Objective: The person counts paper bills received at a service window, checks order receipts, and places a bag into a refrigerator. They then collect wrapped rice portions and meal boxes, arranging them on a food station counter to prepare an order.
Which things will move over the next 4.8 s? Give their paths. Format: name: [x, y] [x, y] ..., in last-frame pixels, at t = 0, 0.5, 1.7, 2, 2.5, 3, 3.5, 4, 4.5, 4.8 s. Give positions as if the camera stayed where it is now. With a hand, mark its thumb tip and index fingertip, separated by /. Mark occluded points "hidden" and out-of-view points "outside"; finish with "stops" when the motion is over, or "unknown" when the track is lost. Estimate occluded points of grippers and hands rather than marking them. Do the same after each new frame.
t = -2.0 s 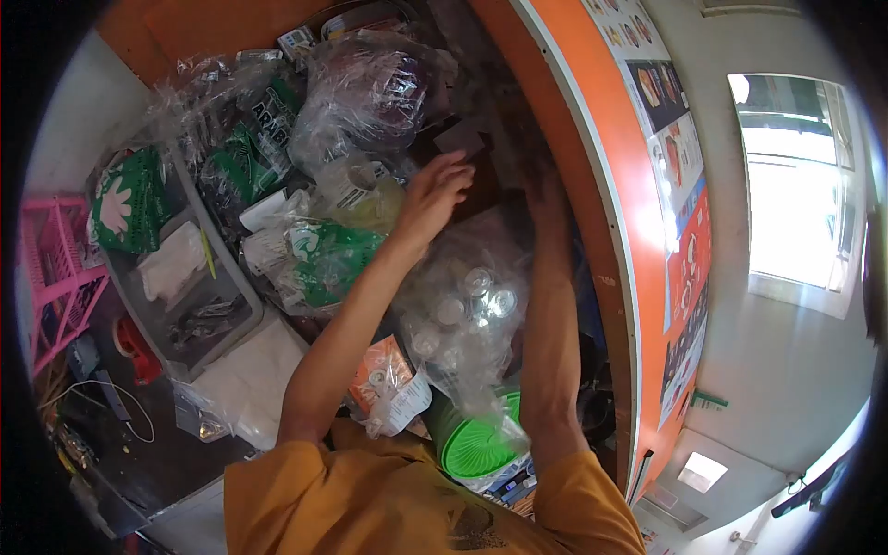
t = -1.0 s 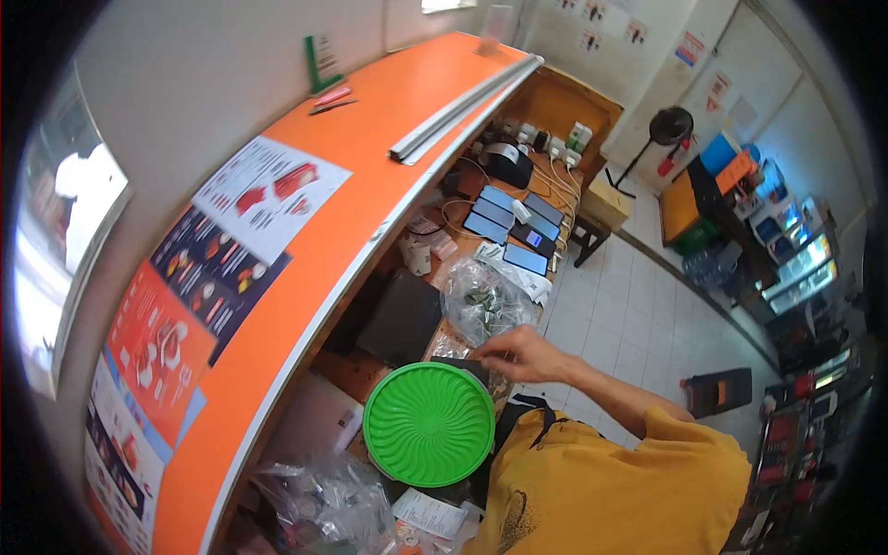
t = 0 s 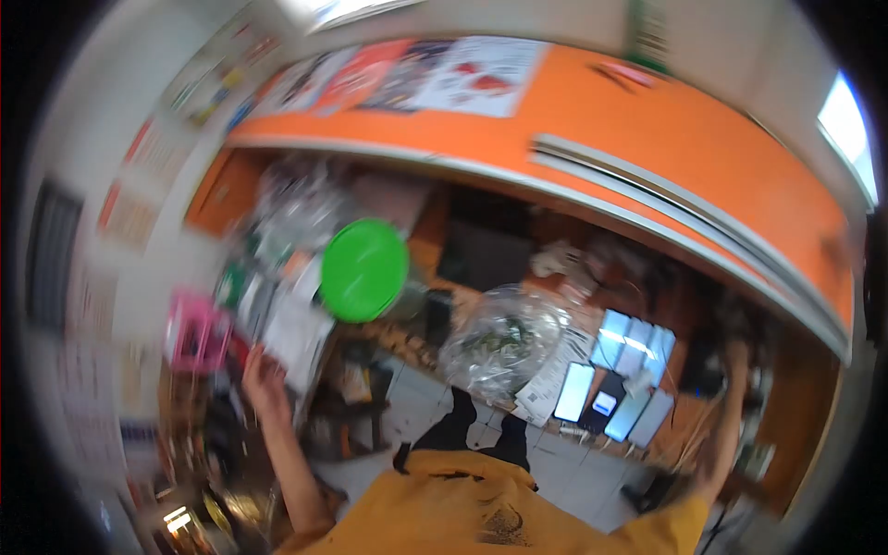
white printed order receipt: [716, 352] [717, 358] [738, 417] [593, 412] [474, 412] [421, 416] [407, 407] [421, 453] [510, 418] [521, 419]
white receipt copy with QR code: hidden hidden hidden hidden hidden hidden [434, 449] [512, 402] [549, 376] [559, 367]
left hand: [257, 355]/[261, 344] [324, 393]/[330, 386] [420, 381]/[423, 372] [582, 391]/[589, 357] [478, 382]/[481, 365] [444, 396]/[441, 388] [377, 384]/[374, 380] [429, 433]/[434, 420] [527, 392]/[516, 391] [539, 392]/[528, 392]
right hand: [713, 350]/[716, 340] [723, 356]/[729, 335] [706, 399]/[709, 397] [589, 394]/[599, 381] [517, 394]/[525, 385] [456, 399]/[468, 389] [486, 403]/[493, 417] [434, 442]/[448, 436] [564, 350]/[569, 342] [572, 352]/[575, 345]

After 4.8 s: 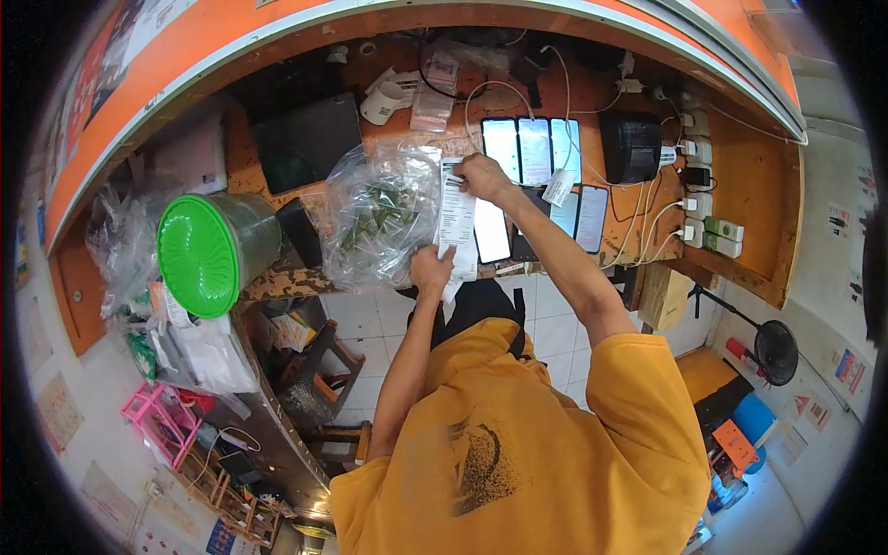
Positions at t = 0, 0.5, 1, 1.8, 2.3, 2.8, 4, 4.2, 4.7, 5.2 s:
clear plastic bag of small cups: [132, 243] [132, 243] [132, 243] [132, 243] [132, 243] [134, 251] [74, 394] [134, 494] [324, 548] outside
white printed order receipt: [450, 289] [444, 290] [451, 298] [437, 322] [295, 417] [294, 442] [422, 404] [443, 412] [462, 487] [496, 476]
white receipt copy with QR code: [457, 219] [448, 228] [457, 224] [470, 229] [376, 340] hidden hidden hidden hidden hidden
left hand: [451, 249]/[440, 254] [438, 253]/[428, 253] [445, 255]/[437, 256] [427, 295]/[418, 285] [291, 420]/[269, 415] [298, 454]/[295, 452] [431, 419]/[430, 416] [455, 423]/[451, 419] [471, 490]/[469, 488] [505, 478]/[512, 474]
right hand: [463, 188]/[462, 178] [461, 183]/[455, 172] [467, 191]/[462, 178] [476, 187]/[478, 182] [296, 427]/[292, 408] [109, 282]/[82, 261] unknown

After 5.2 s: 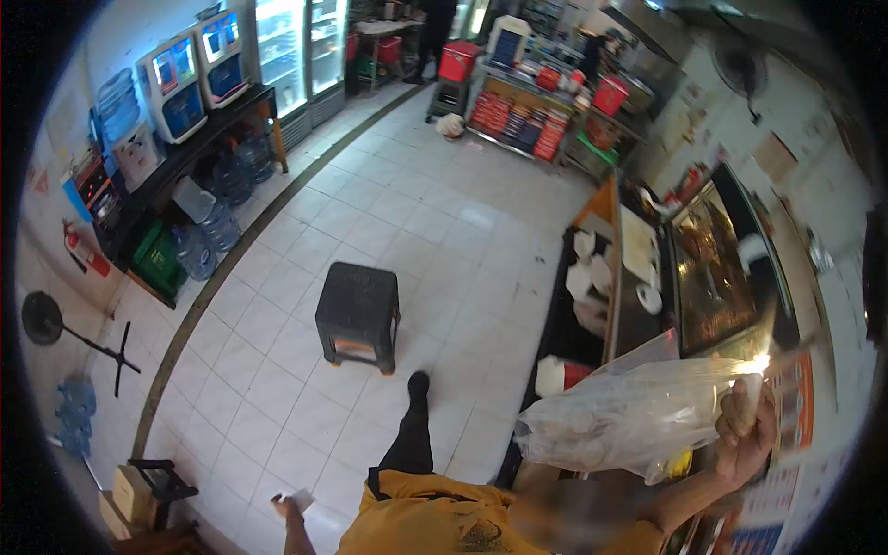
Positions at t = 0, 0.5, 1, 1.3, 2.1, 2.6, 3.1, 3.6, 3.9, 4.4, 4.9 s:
clear plastic bag of small cups: [624, 419] [544, 132] [476, 45] [444, 23] outside [466, 5] [475, 11] [495, 14] [504, 17] [523, 20] [534, 22]
white printed order receipt: [300, 502] [341, 233] [363, 180] [354, 99] [416, 44] [437, 29] [456, 15] outside [489, 8] [515, 16] [529, 21]
left hand: [286, 495]/[277, 490] [327, 221]/[327, 222] [354, 175]/[355, 177] [349, 96]/[348, 98] [389, 56]/[389, 57] [435, 27]/[435, 28] [456, 15]/[455, 14] [487, 1]/outside [488, 7]/[488, 7] [515, 16]/[517, 16] [530, 21]/[531, 21]
right hand: [762, 399]/[756, 387] [592, 67]/[587, 71] [502, 10]/[500, 10] outside outside outside [486, 2]/[484, 2] [501, 6]/[500, 6] [512, 8]/[512, 9] [528, 13]/[528, 13] [536, 15]/[536, 16]

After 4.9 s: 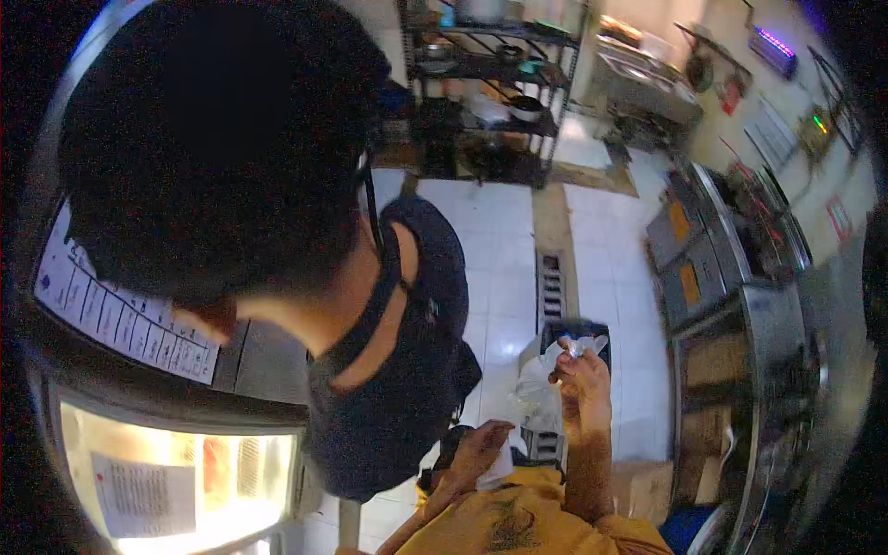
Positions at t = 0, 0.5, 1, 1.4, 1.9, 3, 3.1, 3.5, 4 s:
clear plastic bag of small cups: [544, 382] [508, 183] [498, 198] [492, 172] hidden [347, 208] [348, 206] [400, 191] [469, 156]
white printed order receipt: [497, 462] [524, 311] [416, 185] [273, 166] [308, 181] [319, 201] [312, 195] [284, 180] [280, 168]
steel fridge door with handwritten sheet: [125, 312] [125, 312] [125, 312] [134, 293] [170, 299] [183, 213] [178, 202] [168, 181] [168, 181]
left hand: [504, 435]/[511, 429] [522, 281]/[520, 273] [392, 171]/[379, 171] [252, 155]/[229, 172] [276, 173]/[262, 188] [301, 197]/[280, 211] [289, 190]/[265, 203] [258, 176]/[241, 182] [267, 154]/[252, 168]
right hand: [567, 360]/[565, 346] [561, 152]/[549, 158] [508, 157]/[508, 163] [489, 151]/[489, 159] [472, 144]/[473, 150] [360, 186]/[364, 182] [362, 189]/[366, 184] [407, 170]/[408, 167] [463, 141]/[467, 142]

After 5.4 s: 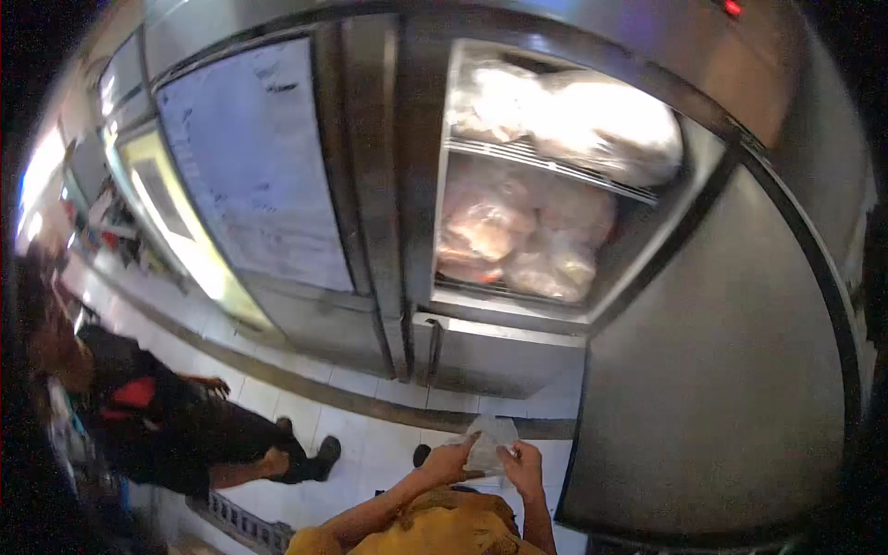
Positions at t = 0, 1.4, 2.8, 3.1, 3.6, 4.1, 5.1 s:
clear plastic bag of small cups: [488, 444] [361, 469] [267, 184] [314, 233] [329, 240] [310, 232] [331, 252]
white printed order receipt: hidden hidden hidden hidden hidden [310, 435] [343, 334]
steel fridge door with handwritten sheet: [264, 166] [135, 277] [133, 270] [142, 263] [136, 269] [142, 282] [170, 252]
left hand: [477, 468]/[472, 434] [249, 409]/[237, 401] [236, 424]/[211, 419] [243, 427]/[220, 411] [254, 430]/[245, 426] [279, 406]/[275, 403] [342, 299]/[336, 287]
right hand: [497, 448]/[508, 456] [356, 483]/[373, 473] [270, 94]/[272, 86] [314, 160]/[322, 155] [331, 156]/[335, 162] [295, 171]/[305, 167] [329, 236]/[329, 219]

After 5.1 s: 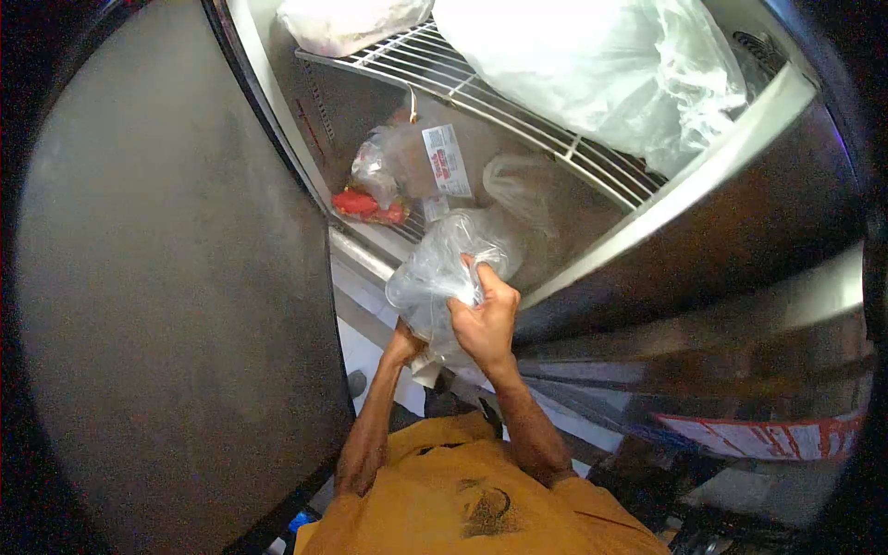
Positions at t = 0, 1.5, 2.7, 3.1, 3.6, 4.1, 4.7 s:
white printed order receipt: [426, 369] hidden [174, 496] [136, 410] [101, 290] [108, 195] [117, 141]
steel fridge door with handwritten sheet: [173, 291] [172, 322] [332, 168] [332, 168] [332, 168] hidden hidden
left hand: [438, 322]/[433, 299] [461, 443]/[458, 432] [172, 502]/[171, 507] [123, 401]/[131, 392] [93, 272]/[101, 264] [100, 193]/[105, 190] [108, 149]/[110, 150]
right hand: [460, 295]/[467, 260] [293, 545]/[329, 551] [181, 494]/[177, 489] [138, 415]/[140, 411] [107, 304]/[112, 304] [115, 190]/[118, 190] [124, 132]/[126, 133]

